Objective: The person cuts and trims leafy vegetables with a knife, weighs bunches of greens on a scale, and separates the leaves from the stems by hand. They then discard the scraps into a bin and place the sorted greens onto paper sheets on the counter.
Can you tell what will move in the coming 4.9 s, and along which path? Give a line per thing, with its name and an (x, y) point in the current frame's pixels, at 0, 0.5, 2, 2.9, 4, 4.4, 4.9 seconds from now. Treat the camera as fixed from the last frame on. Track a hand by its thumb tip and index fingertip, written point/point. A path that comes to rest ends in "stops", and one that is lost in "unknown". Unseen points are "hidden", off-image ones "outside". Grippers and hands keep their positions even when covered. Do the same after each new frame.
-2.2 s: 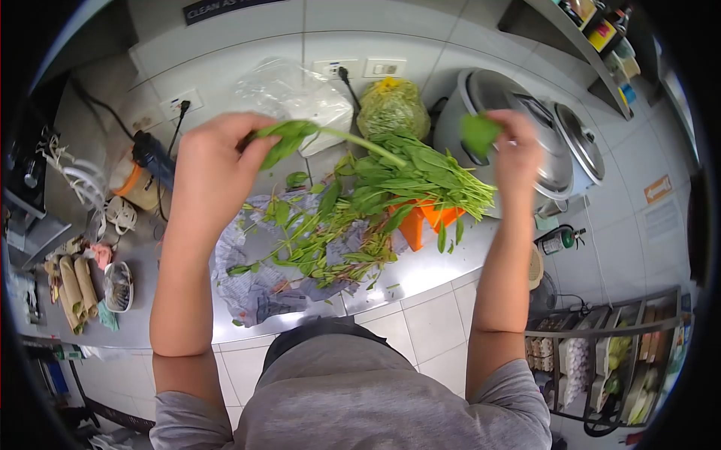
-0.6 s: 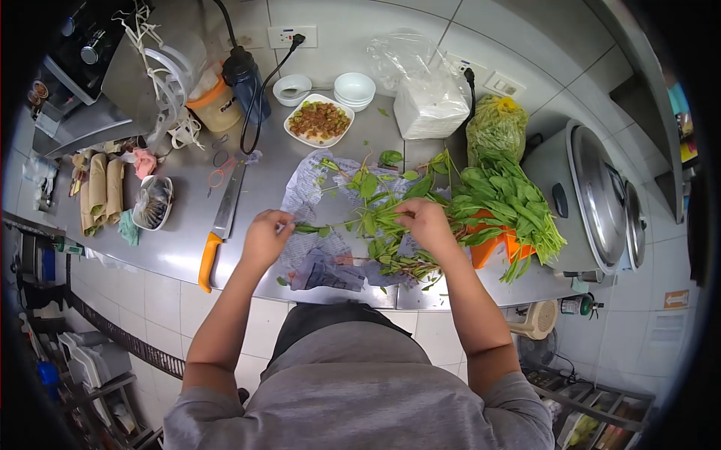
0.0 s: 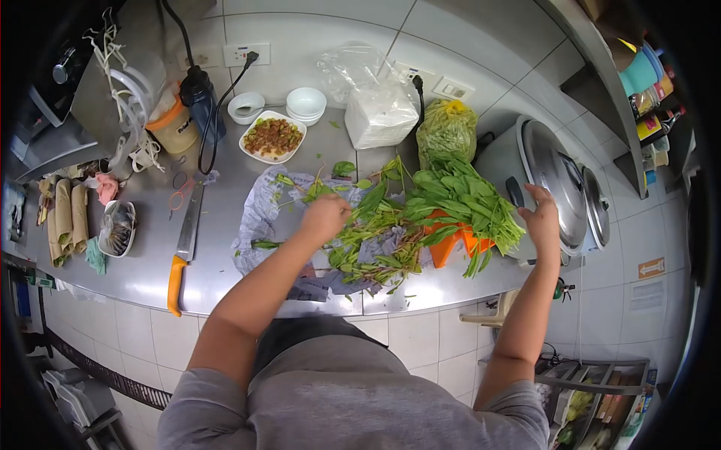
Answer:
green leaf: (344, 169) (423, 159) hidden hidden hidden hidden hidden
green leaf: hidden hidden (378, 148) (362, 169) (420, 206) (523, 201) hidden
left hand: (349, 213)/(346, 208) (418, 171)/(417, 166) (431, 179)/(431, 160) (358, 163)/(359, 156) (404, 207)/(407, 190) (332, 218)/(328, 191) (328, 205)/(325, 193)
right hand: (526, 208)/(529, 185) (492, 219)/(503, 196) (443, 177)/(447, 168) (473, 225)/(481, 203) (428, 224)/(440, 202) (526, 208)/(533, 199) (473, 235)/(486, 221)

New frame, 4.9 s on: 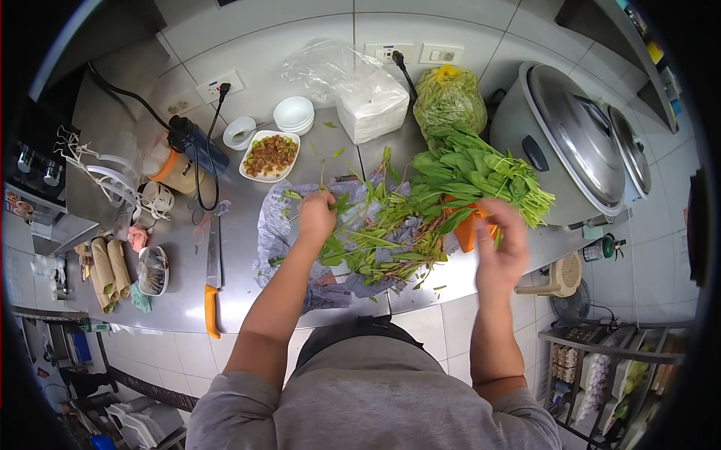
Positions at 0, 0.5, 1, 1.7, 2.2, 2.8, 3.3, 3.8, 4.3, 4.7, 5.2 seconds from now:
leafy green sprig: (288, 259) (288, 259) (288, 259) (288, 259) (291, 246) (311, 238) (336, 186) (531, 156) hidden hidden hidden
left hand: (334, 211)/(328, 200) (360, 254)/(361, 233) (359, 252)/(358, 246) (336, 252)/(330, 242) (293, 254)/(290, 247) (309, 249)/(307, 238) (324, 202)/(323, 189) (525, 156)/(529, 149) (538, 173)/(549, 143) (545, 178)/(558, 157) (530, 170)/(527, 160)
right hand: (473, 225)/(484, 206) (378, 250)/(378, 247) (378, 254)/(378, 250) (371, 241)/(372, 228) (352, 249)/(350, 246) (359, 213)/(362, 211) (360, 212)/(362, 201) (537, 166)/(536, 159) (573, 214)/(575, 204) (576, 215)/(579, 206) (541, 176)/(541, 170)

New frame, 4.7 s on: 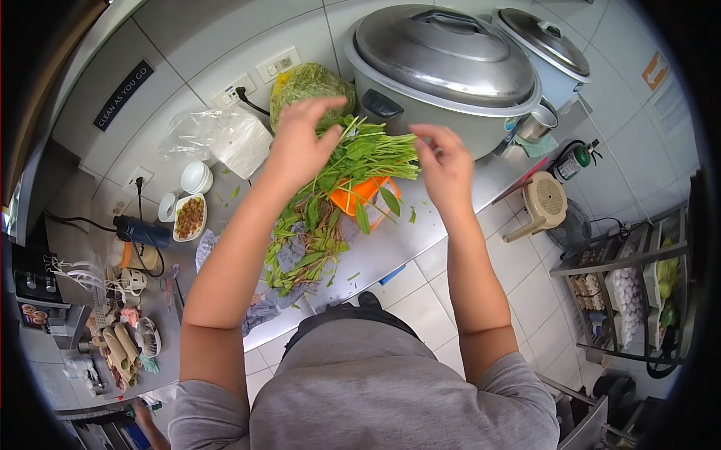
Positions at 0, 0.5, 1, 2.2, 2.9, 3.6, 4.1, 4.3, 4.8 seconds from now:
crumpled newspaper with vegetable scraps: (291, 256) (291, 256) (291, 256) (251, 262) (249, 264) (232, 272) (240, 269) (236, 269) (177, 284)
thin forked leafy stem: hidden hidden hidden hidden hidden (241, 223) (231, 216) (201, 210) (170, 226)
left hand: (335, 130)/(340, 99) (330, 130)/(324, 123) (315, 139)/(298, 113) (227, 304)/(224, 297) (230, 263)/(214, 247) (226, 333)/(221, 325) (281, 308)/(286, 300) (279, 304)/(284, 301) (191, 253)/(176, 227)
right hand: (419, 141)/(416, 129) (356, 127)/(358, 120) (450, 114)/(449, 103) (273, 170)/(269, 156) (246, 266)/(244, 244) (243, 199)/(242, 195) (240, 208)/(238, 203) (212, 192)/(208, 187) (178, 200)/(175, 192)

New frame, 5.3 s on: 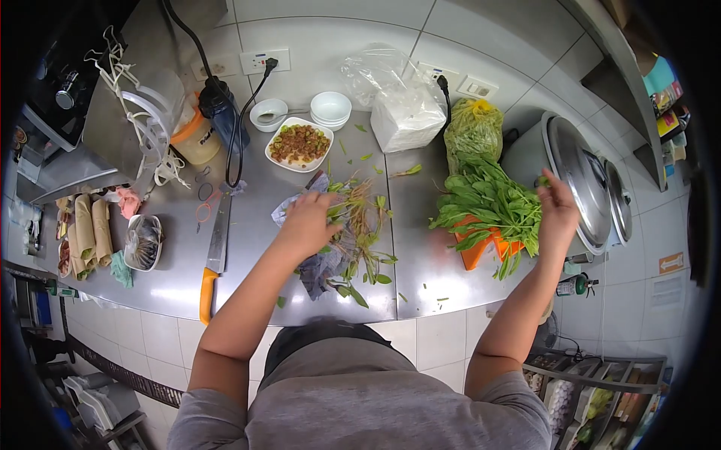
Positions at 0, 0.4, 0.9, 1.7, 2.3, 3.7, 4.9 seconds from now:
crumpled newspaper with vegetable scraps: (332, 238) (332, 236) (333, 231) (391, 183) (481, 186) (506, 191) (454, 168)
handful of stem scraps: hidden hidden hidden (343, 183) (343, 183) (343, 183) (313, 203)
left hand: (336, 222)/(330, 194) (298, 204)/(279, 193) (333, 218)/(342, 219) (328, 259)/(313, 223) (367, 256)/(349, 213) (399, 189)/(389, 168) (310, 205)/(301, 181)
right hand: (543, 187)/(549, 170) (389, 241)/(401, 236) (328, 217)/(346, 197) (415, 188)/(416, 163) (496, 187)/(475, 176) (515, 211)/(517, 201) (466, 183)/(452, 168)

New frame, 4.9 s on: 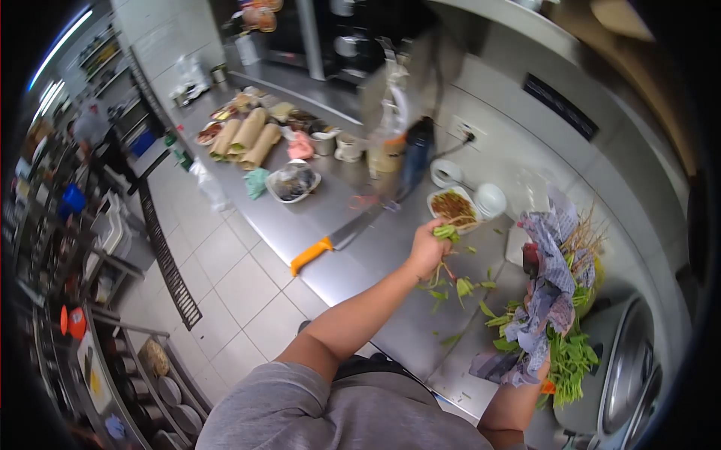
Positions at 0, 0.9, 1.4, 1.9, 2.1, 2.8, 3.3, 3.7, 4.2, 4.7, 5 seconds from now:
crumpled newspaper with vegetable scraps: (546, 287) (130, 190) (89, 182) (83, 180) (81, 178) (93, 195) (111, 200) (99, 191) hidden hidden hidden
handful of stem scraps: (448, 247) (100, 241) (78, 231) (71, 212) (73, 210) (84, 208) (94, 206) (99, 195) hidden hidden hidden
left hand: (446, 247)/(452, 228) (103, 244)/(100, 234) (80, 230)/(76, 227) (72, 213)/(70, 210) (74, 210)/(72, 208) (83, 208)/(83, 208) (93, 204)/(93, 205) (98, 195)/(98, 193) (97, 189)/(97, 190) (115, 169)/(118, 163) (139, 160)/(145, 153)
right hand: (547, 306)/(545, 289) (143, 189)/(141, 183) (94, 176)/(93, 179) (86, 175)/(86, 178) (84, 175)/(84, 177) (93, 194)/(95, 195) (108, 208)/(108, 210) (104, 185)/(101, 188) (127, 179)/(129, 179) (148, 205)/(151, 206) (145, 232)/(150, 231)

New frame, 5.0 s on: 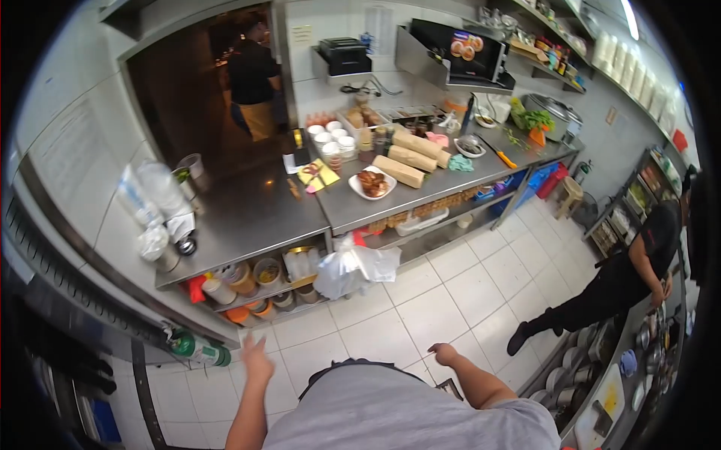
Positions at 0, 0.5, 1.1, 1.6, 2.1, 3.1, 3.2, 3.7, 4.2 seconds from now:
teal cloth: (461, 164) (461, 164) (461, 164) (461, 167) (486, 161) (454, 168) stops
brown paper sheet: hidden hidden hidden hidden hidden (505, 33) (500, 31) (532, 32) (515, 107)
left hand: (269, 362)/(266, 340) (372, 242)/(370, 225) (423, 151)/(424, 148) (462, 144)/(472, 154) (489, 136)/(492, 140) (506, 129)/(499, 124) (507, 130)/(500, 126) (505, 119)/(495, 109) (516, 113)/(517, 115)
right hand: (434, 359)/(429, 352) (413, 263)/(411, 262) (457, 175)/(457, 172) (473, 154)/(472, 150) (491, 147)/(491, 148) (510, 34)/(509, 27) (500, 32)/(498, 27) (545, 40)/(544, 36) (517, 89)/(515, 87)

